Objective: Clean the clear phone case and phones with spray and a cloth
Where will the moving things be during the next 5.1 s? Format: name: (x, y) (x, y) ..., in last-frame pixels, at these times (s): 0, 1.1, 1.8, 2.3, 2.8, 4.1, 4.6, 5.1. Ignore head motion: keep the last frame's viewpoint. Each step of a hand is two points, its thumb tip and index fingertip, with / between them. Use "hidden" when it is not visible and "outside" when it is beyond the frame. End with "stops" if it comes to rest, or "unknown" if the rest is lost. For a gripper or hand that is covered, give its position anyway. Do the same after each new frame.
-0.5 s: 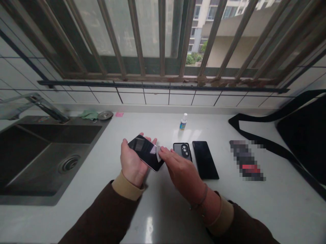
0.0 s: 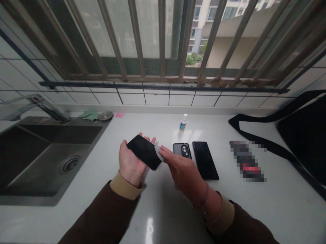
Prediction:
lilac smartphone: (145, 152) (155, 160) (167, 167) (172, 158) (171, 160) (167, 161) (164, 154) (157, 152)
small grey cleaning cloth: (158, 151) (165, 152) (172, 148) (178, 143) (175, 141) (173, 144) (165, 148) (152, 163)
left hand: (125, 141)/(140, 135) (131, 138)/(152, 137) (150, 138)/(163, 141) (168, 145)/(165, 144) unknown
right hand: (168, 160)/(156, 151) (165, 155)/(158, 151) (171, 150)/(164, 146) (178, 145)/(174, 141) (178, 145)/(172, 141) (179, 156)/(171, 145) (172, 161)/(159, 153) (162, 175)/(149, 170)

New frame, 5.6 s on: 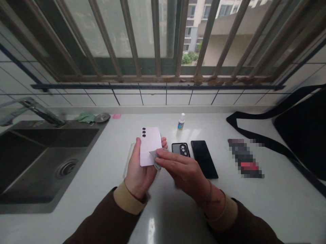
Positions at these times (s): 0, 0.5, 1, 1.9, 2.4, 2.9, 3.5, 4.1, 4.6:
lilac smartphone: (150, 146) (160, 147) (170, 156) (173, 160) (139, 147) (134, 153) (137, 153) (139, 151) (137, 158)
small grey cleaning cloth: (156, 158) (168, 145) (176, 137) (183, 139) (187, 141) (184, 143) (182, 144) (184, 144) (185, 143)
left hand: (141, 139)/(159, 136) (151, 139)/(167, 136) (165, 145)/(178, 146) (171, 151)/(173, 153) (146, 148)/(134, 141) (143, 152)/(128, 157) (145, 153)/(130, 155) (151, 150)/(133, 151) (173, 161)/(172, 162)
right hand: (166, 166)/(154, 161) (176, 153)/(168, 145) (182, 146)/(172, 138) (187, 138)/(183, 142) (194, 134)/(189, 134) (191, 136)/(185, 136) (189, 137)/(184, 137) (192, 136)/(186, 136) (193, 135)/(187, 136)

